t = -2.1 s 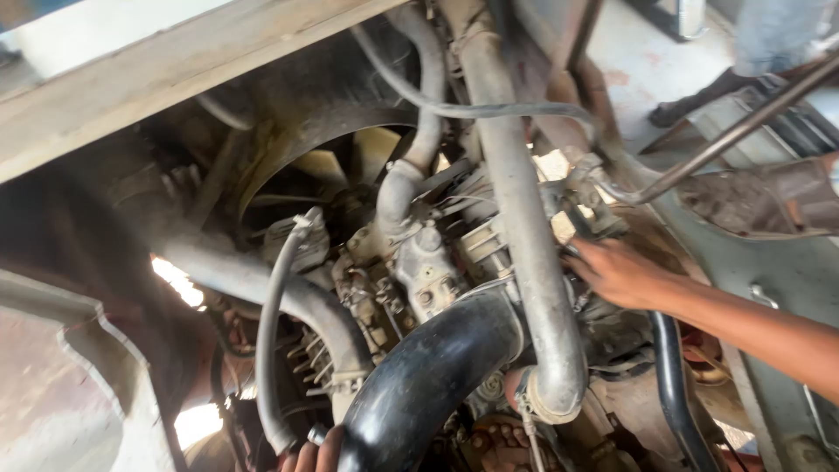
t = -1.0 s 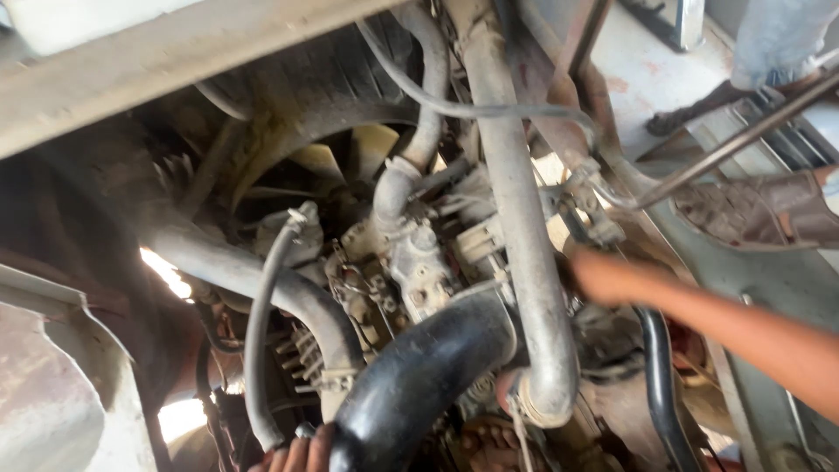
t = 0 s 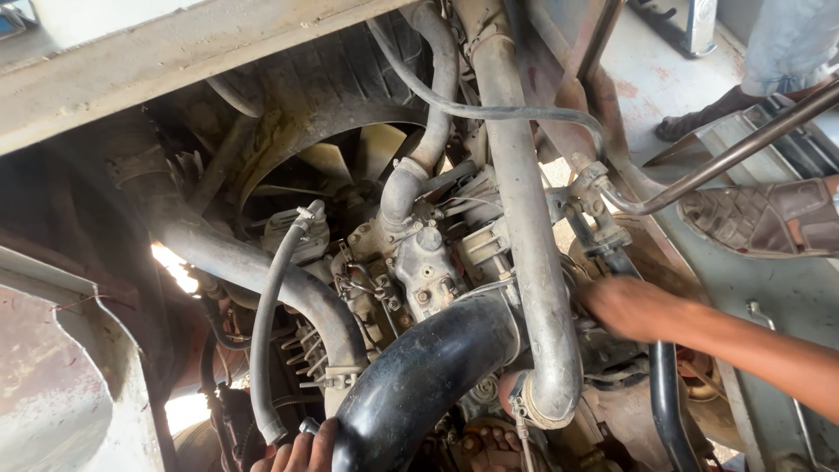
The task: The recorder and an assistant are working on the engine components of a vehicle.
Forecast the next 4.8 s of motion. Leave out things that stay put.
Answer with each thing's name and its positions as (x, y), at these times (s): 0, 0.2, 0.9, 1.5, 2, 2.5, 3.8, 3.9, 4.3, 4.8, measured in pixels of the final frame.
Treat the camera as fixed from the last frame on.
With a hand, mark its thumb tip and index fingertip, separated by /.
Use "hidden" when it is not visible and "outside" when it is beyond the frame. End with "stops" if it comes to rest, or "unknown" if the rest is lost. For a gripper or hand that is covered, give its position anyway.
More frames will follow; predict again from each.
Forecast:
small steel combination spanner: (591, 303) (592, 304) (596, 305) (602, 315) (608, 325) hidden hidden hidden (599, 306) (613, 327)
right hand: (598, 315)/(593, 309) (568, 277)/(560, 271) (635, 334)/(610, 327) (579, 281)/(570, 277) (628, 334)/(609, 327) (572, 282)/(568, 283) (589, 293)/(588, 291) (575, 279)/(573, 280) (618, 319)/(605, 317) (630, 340)/(615, 325)

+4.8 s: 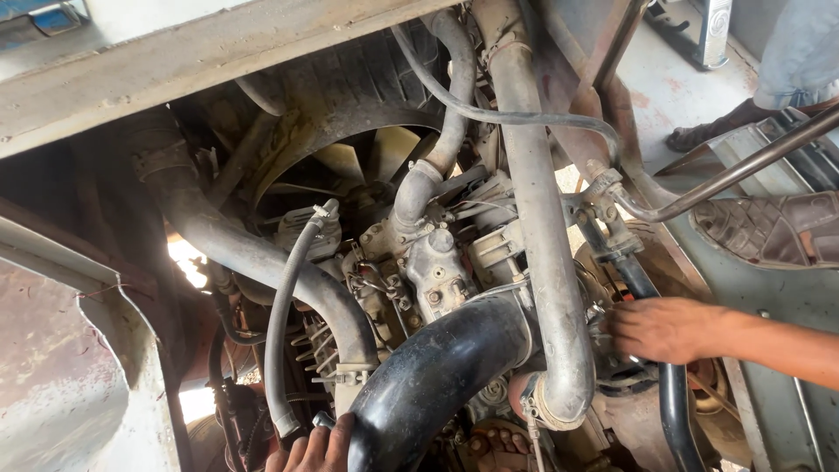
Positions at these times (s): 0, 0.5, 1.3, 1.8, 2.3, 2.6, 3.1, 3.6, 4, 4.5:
small steel combination spanner: (619, 337) (600, 310) (593, 285) (597, 321) (593, 313) (596, 311) stops
left hand: (348, 438)/(342, 413) (351, 444)/(339, 419) (342, 441)/(335, 424) (352, 441)/(339, 415) (361, 454)/(338, 419) (357, 451)/(333, 416) (355, 442)/(343, 414) (361, 442)/(344, 412) (373, 453)/(344, 410) (361, 445)/(347, 415)
right hand: (636, 350)/(621, 336) (642, 346)/(627, 342) (591, 294)/(594, 294) (605, 358)/(617, 340) (620, 345)/(628, 341) (599, 335)/(600, 336) (609, 336)/(604, 337) (612, 342)/(595, 333) (598, 331)/(588, 324) (613, 338)/(596, 329)

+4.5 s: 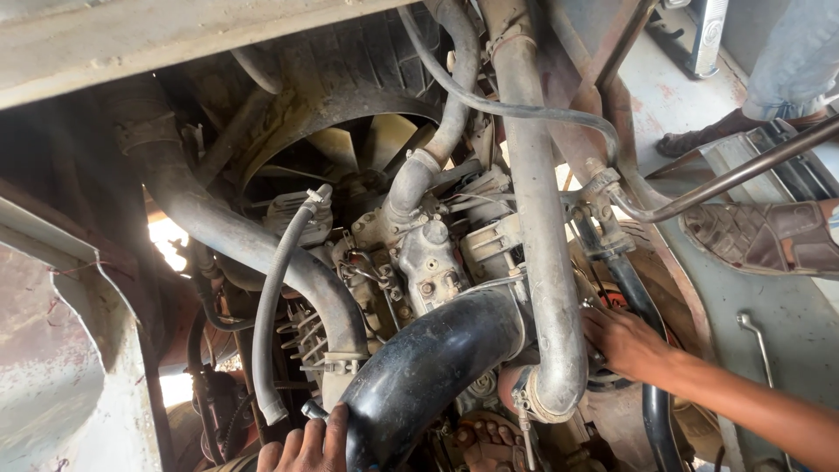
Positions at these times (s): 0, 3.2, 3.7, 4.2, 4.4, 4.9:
small steel combination spanner: (590, 307) (589, 264) (596, 332) (600, 321) (602, 316) (606, 305)
left hand: (349, 436)/(335, 405) (336, 434)/(332, 409) (341, 433)/(326, 404) (345, 434)/(327, 403) (342, 435)/(328, 407) (361, 452)/(327, 403)
right hand: (601, 337)/(585, 326) (587, 275)/(582, 271) (597, 334)/(588, 330) (596, 328)/(575, 319) (581, 321)/(582, 320) (588, 292)/(590, 303)

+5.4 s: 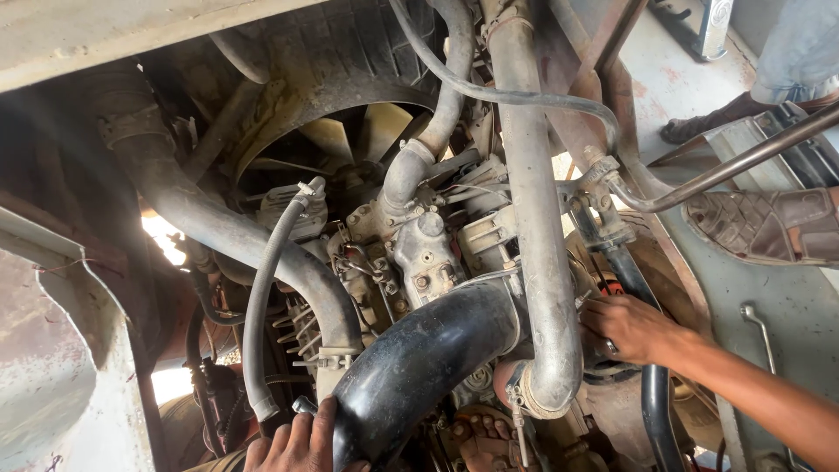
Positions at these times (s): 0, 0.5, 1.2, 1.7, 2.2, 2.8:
small steel combination spanner: (599, 330) (601, 330) (603, 330) hidden hidden (615, 295)
left hand: (365, 465)/(326, 393) (368, 466)/(332, 395) (367, 455)/(331, 398) (369, 453)/(331, 397) (340, 428)/(334, 400) (362, 453)/(326, 402)
right hand: (589, 330)/(589, 323) (594, 321)/(580, 317) (596, 344)/(591, 334) (591, 325)/(588, 321) (590, 296)/(584, 281) (592, 302)/(583, 300)

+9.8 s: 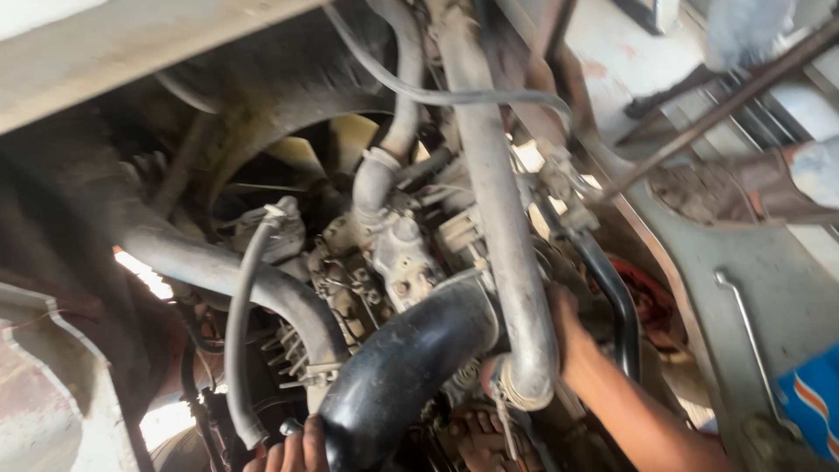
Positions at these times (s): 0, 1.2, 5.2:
left hand: (312, 426)/(308, 414) (328, 445)/(307, 412) unknown
right hand: (563, 304)/(540, 310) (587, 280)/(571, 284) (572, 297)/(560, 304)

